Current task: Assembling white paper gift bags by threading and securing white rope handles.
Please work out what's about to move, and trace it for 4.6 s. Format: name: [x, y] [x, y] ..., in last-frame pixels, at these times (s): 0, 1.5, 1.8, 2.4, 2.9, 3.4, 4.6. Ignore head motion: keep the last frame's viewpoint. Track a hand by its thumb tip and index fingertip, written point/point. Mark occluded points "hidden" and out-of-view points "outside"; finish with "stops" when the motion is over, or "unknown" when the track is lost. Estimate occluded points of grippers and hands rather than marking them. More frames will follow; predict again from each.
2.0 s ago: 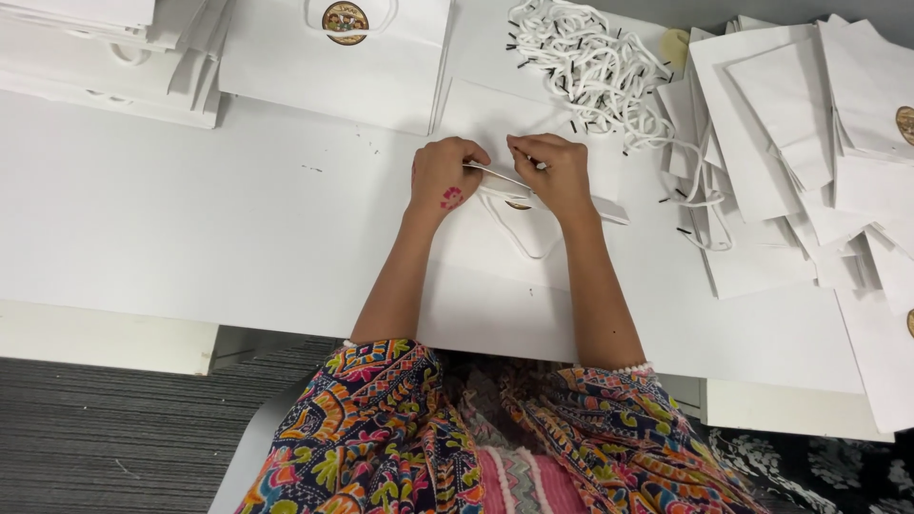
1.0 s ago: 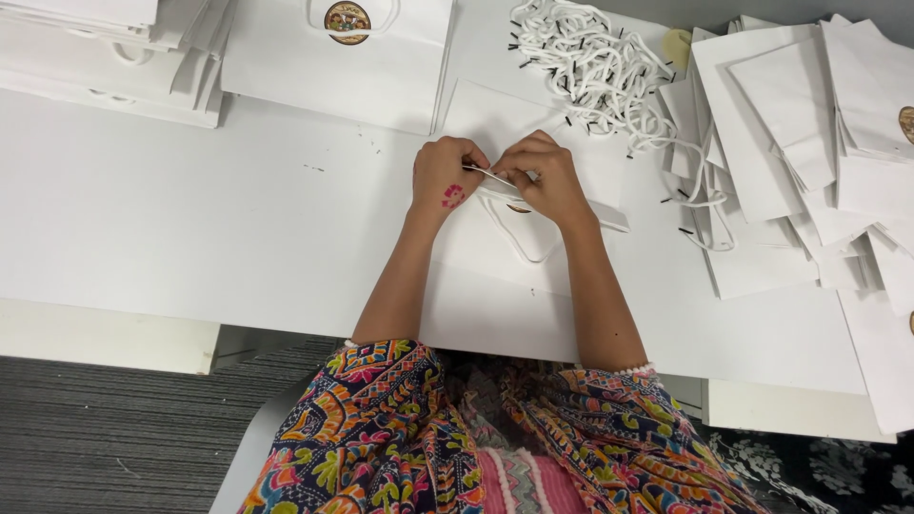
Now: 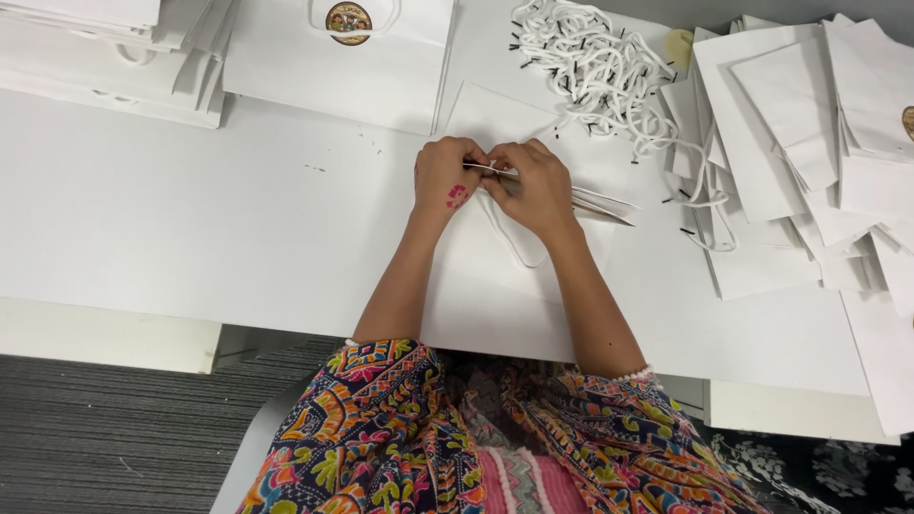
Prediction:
white rope handle with black tips: [496, 166] [524, 146] [511, 164] [524, 157] [545, 149] [627, 155] [583, 139]
left hand: [478, 167]/[483, 163] [480, 153]/[492, 154] [489, 158]/[497, 162] [493, 164]/[500, 166] [503, 173]/[498, 167] [497, 173]/[491, 170] [540, 239]/[517, 197]
right hand: [486, 184]/[495, 158] [508, 167]/[505, 160] [516, 164]/[505, 152] [533, 148]/[530, 149] [533, 148]/[550, 146] [735, 131]/[711, 159] [592, 135]/[589, 143]

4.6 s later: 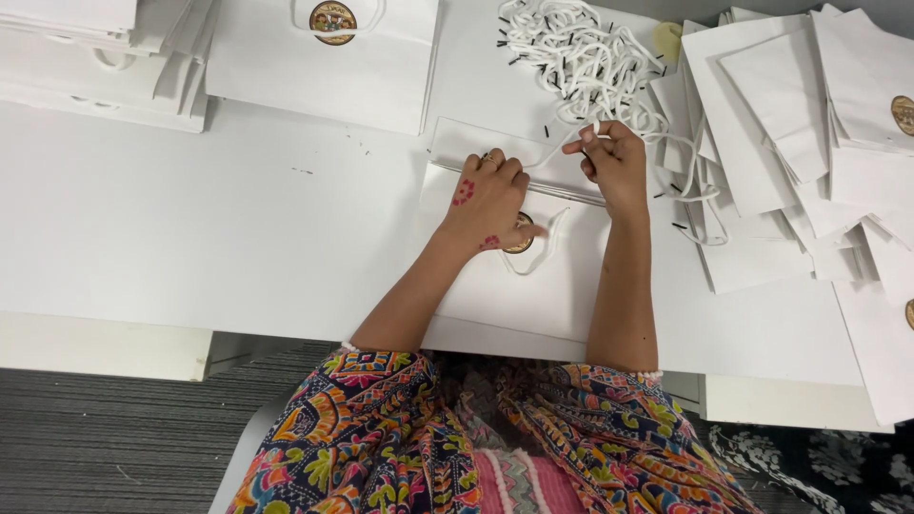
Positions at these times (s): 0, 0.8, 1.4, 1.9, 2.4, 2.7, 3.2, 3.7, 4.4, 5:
white paper gift bag with round logo: [518, 254] [508, 239] [510, 234] [510, 234] [511, 232] [510, 232] [510, 231] [510, 230] [511, 227] [519, 220]
white rope handle with black tips: [577, 134] [574, 133] [567, 142] [565, 145] [555, 153] [557, 154] [557, 154] [559, 147] [571, 139] [535, 133]
left hand: [536, 236]/[513, 194] [519, 189]/[527, 186] [533, 191]/[535, 191] [534, 189]/[536, 188] [534, 186]/[536, 186] [532, 188]/[535, 187] [532, 186]/[536, 184] [530, 187]/[534, 184] [529, 182]/[544, 168] [486, 159]/[454, 118]
right hand: [586, 130]/[584, 138] [579, 147]/[589, 134] [570, 167]/[574, 149] [572, 168]/[571, 155] [562, 162]/[573, 176] [571, 187]/[575, 182] [558, 189]/[572, 183] [567, 177]/[570, 171] [600, 126]/[595, 138] [563, 178]/[621, 139]

